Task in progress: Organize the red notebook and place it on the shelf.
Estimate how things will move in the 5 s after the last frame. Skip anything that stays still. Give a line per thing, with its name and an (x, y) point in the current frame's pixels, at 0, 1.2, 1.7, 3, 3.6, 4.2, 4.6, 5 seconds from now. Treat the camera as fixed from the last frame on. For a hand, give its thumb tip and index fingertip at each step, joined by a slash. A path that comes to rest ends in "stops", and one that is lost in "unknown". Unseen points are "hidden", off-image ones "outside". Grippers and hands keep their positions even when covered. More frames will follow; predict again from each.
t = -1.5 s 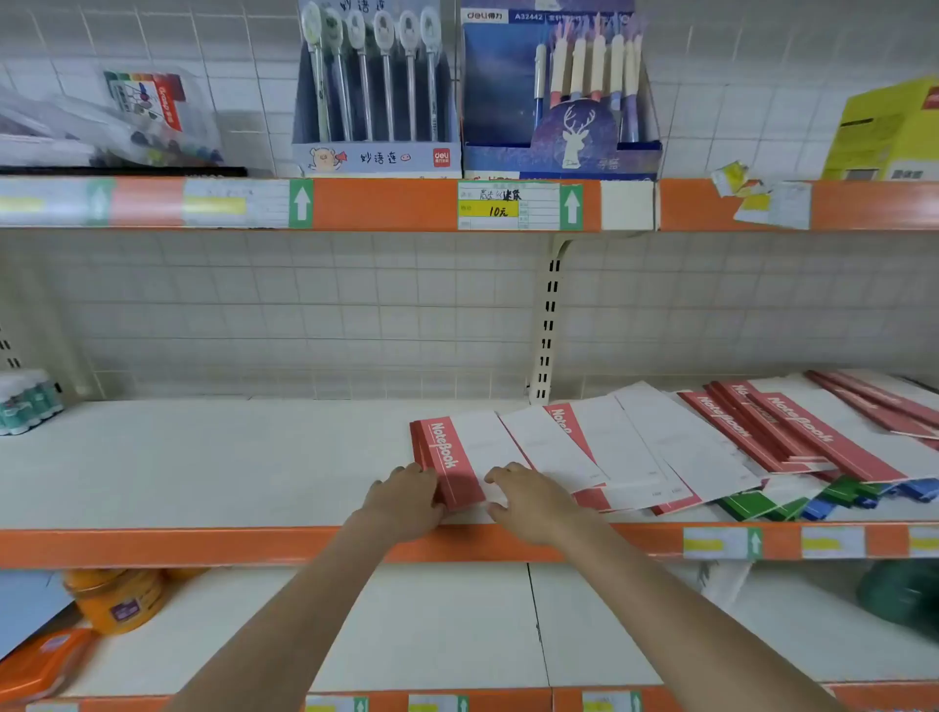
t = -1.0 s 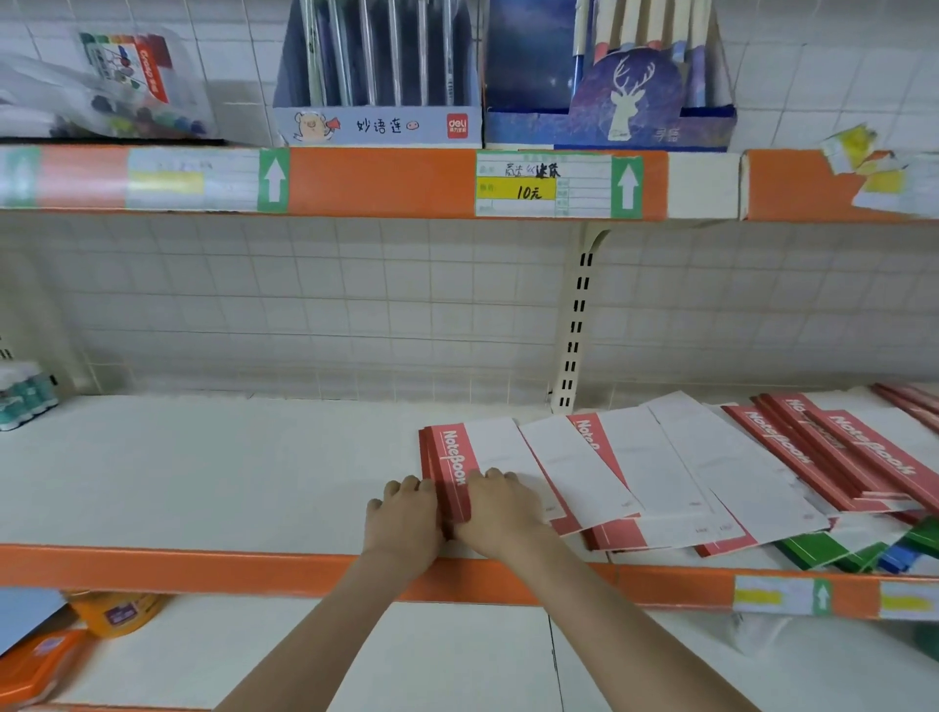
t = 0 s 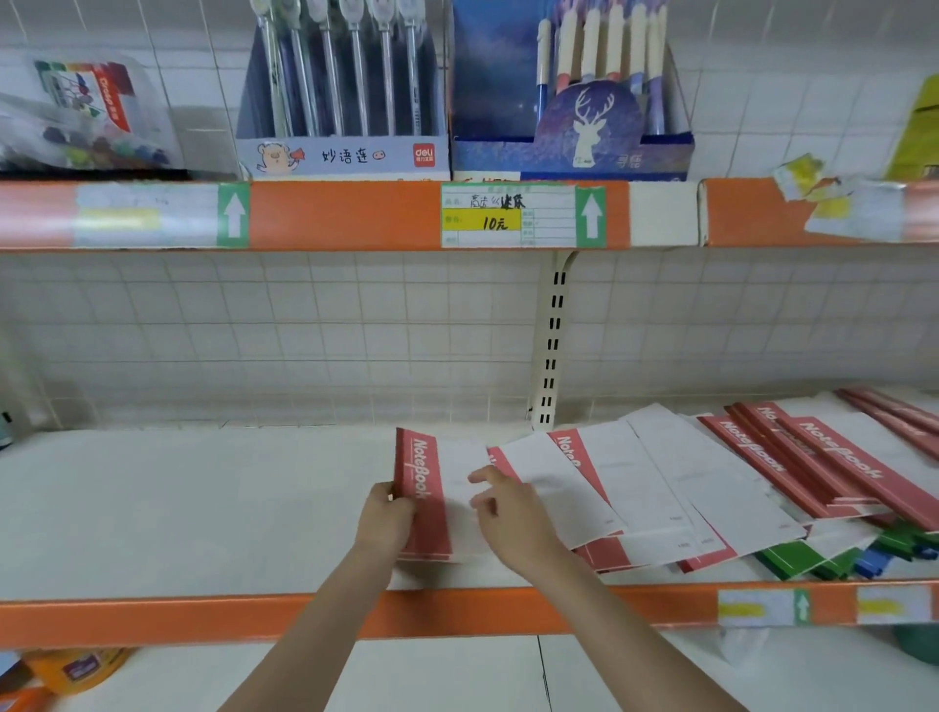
stack of red and white notebooks: (440, 495) (431, 500) (432, 479) (632, 578) outside outside outside outside
left hand: (407, 508)/(406, 490) (372, 494)/(384, 505) (393, 509)/(386, 480) (568, 534)/(579, 539) outside outside outside outside
right hand: (487, 496)/(469, 472) (396, 496)/(400, 489) (460, 479)/(494, 434) (701, 579)/(680, 571) outside outside outside outside

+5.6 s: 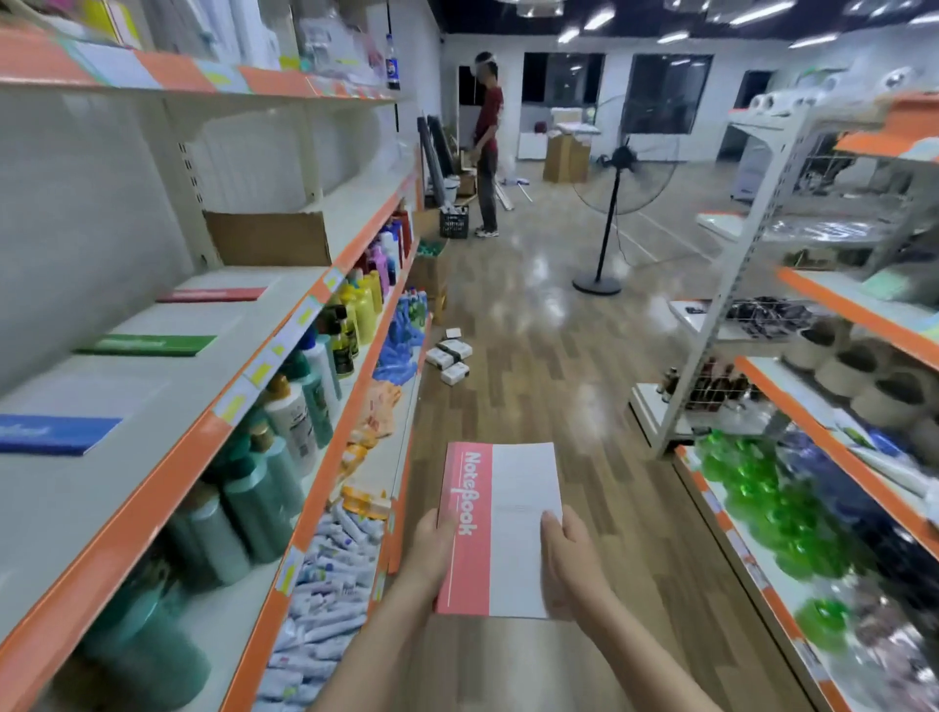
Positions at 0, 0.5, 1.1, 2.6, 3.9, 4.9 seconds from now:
stack of red and white notebooks: (500, 529) (484, 432) (426, 338) (251, 310) (205, 330) (213, 311)
left hand: (462, 505)/(472, 517) (460, 402)/(465, 415) (405, 305)/(413, 312) (260, 269)/(272, 274) (202, 291)/(204, 303) (265, 290)/(220, 278)
right hand: (544, 516)/(529, 524) (516, 405)/(506, 411) (450, 307)/(443, 313) (284, 252)/(284, 261) (231, 268)/(224, 266) (271, 286)/(219, 259)

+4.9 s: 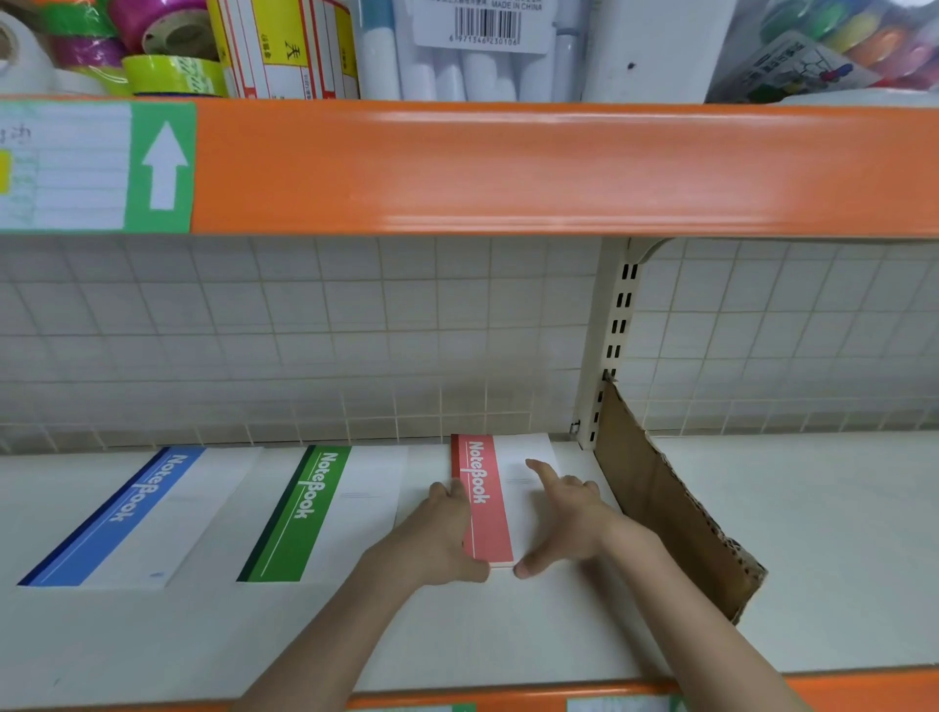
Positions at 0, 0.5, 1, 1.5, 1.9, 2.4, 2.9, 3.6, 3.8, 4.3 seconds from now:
left hand: (493, 569)/(478, 487) (497, 564)/(471, 491) (377, 545)/(351, 520) outside outside outside outside outside outside outside
right hand: (514, 572)/(529, 454) (497, 567)/(527, 455) (421, 531)/(426, 492) outside outside outside outside outside outside outside

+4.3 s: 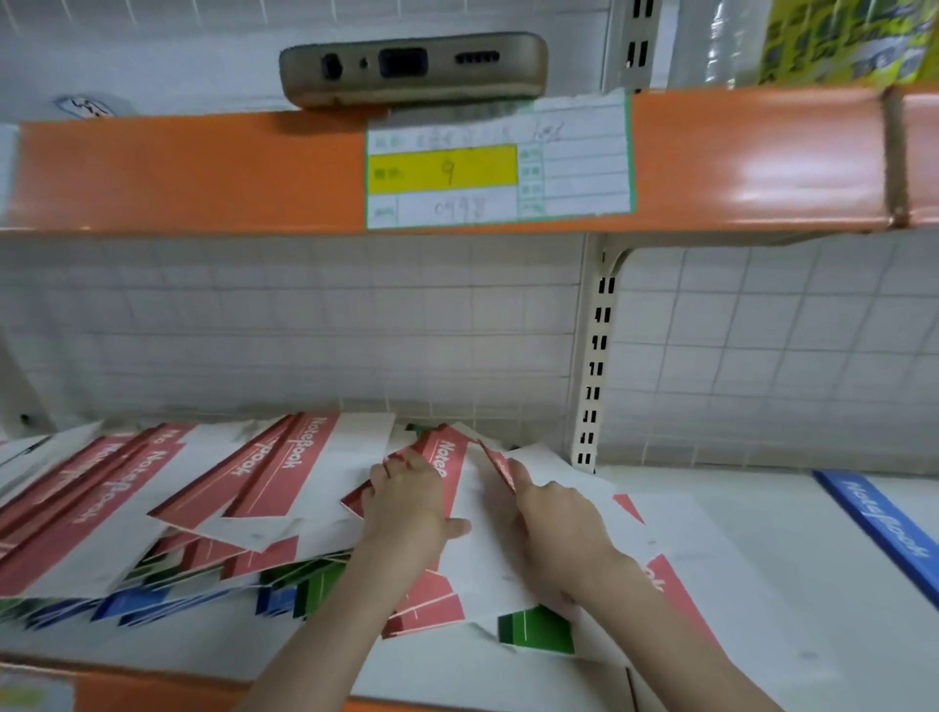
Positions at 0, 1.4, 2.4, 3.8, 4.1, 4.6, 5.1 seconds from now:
stack of red and white notebooks: (521, 506) (521, 514) (494, 503) (516, 437) (508, 458) (515, 452) (744, 536)
left hand: (468, 519)/(405, 454) (447, 506)/(408, 472) (478, 531)/(465, 433) (480, 439)/(470, 402) (497, 456)/(478, 429) (507, 460)/(480, 439) (687, 463)/(704, 489)
right hand: (537, 508)/(513, 448) (528, 480)/(505, 442) (480, 481)/(493, 482) (549, 420)/(557, 405) (542, 439)/(547, 427) (572, 452)/(556, 478) (836, 524)/(842, 563)

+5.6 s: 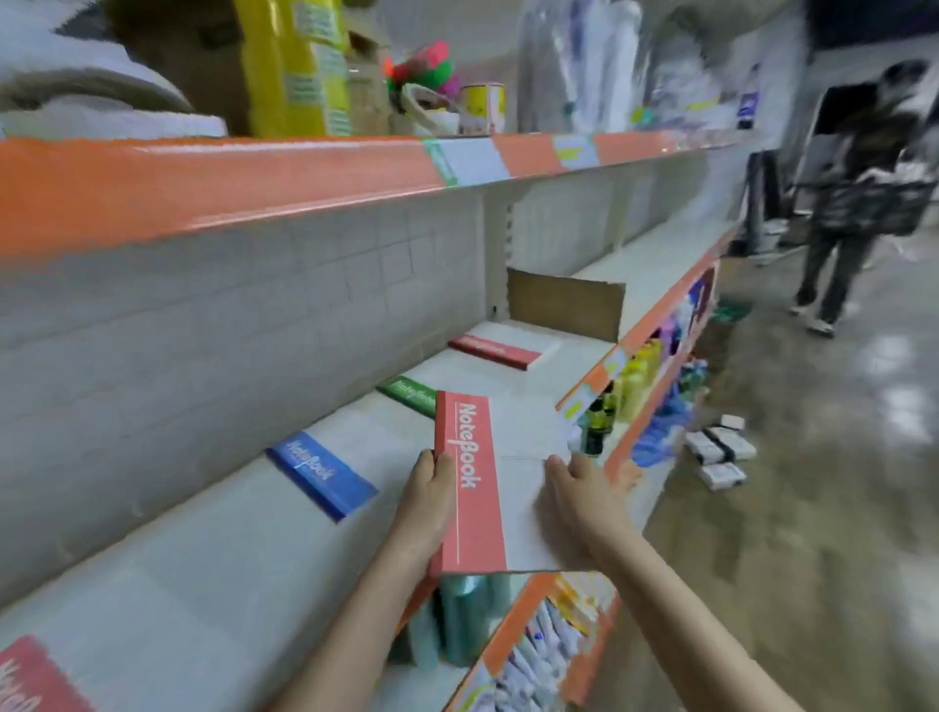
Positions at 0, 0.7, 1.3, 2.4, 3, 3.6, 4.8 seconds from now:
stack of red and white notebooks: (506, 482) (781, 501) (737, 374) (581, 322) (533, 323) (525, 329) (551, 306)
left hand: (444, 448)/(458, 467) (735, 454)/(733, 456) (703, 345)/(706, 361) (530, 332)/(523, 338) (501, 339)/(496, 341) (492, 346)/(486, 349) (515, 348)/(482, 349)
right hand: (555, 455)/(560, 480) (844, 495)/(845, 519) (780, 365)/(773, 378) (569, 314)/(583, 321) (521, 319)/(524, 325) (517, 325)/(516, 329) (518, 347)/(495, 312)

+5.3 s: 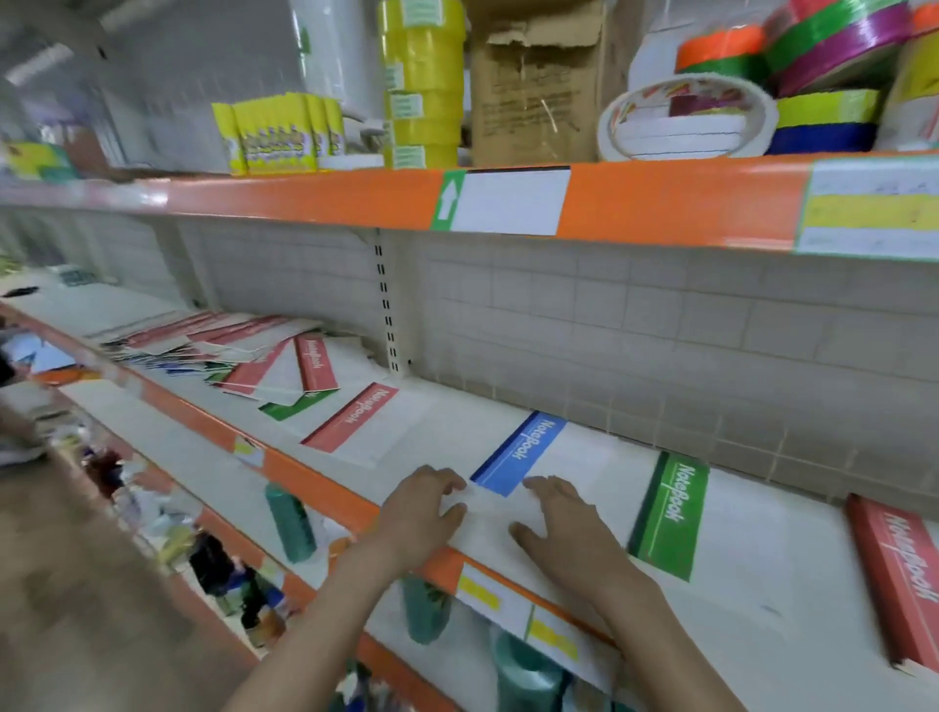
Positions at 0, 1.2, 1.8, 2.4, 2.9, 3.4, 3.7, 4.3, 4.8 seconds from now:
bunch of red and white notebooks: (374, 421) (374, 421) (372, 434) (342, 424) (337, 406) (323, 387) (325, 387) (288, 379) (297, 372)
left hand: (460, 496)/(465, 476) (289, 387)/(296, 381) (314, 382)/(318, 373) (328, 379)/(288, 340) (294, 368)/(294, 349) (297, 371)/(323, 342) (296, 366)/(303, 377) (258, 361)/(254, 351) (286, 345)/(295, 337)
right hand: (508, 515)/(521, 468) (328, 395)/(339, 397) (337, 405)/(356, 395) (326, 366)/(335, 356) (333, 356)/(332, 346) (309, 347)/(323, 347) (310, 360)/(311, 361) (276, 337)/(282, 327) (285, 338)/(286, 323)

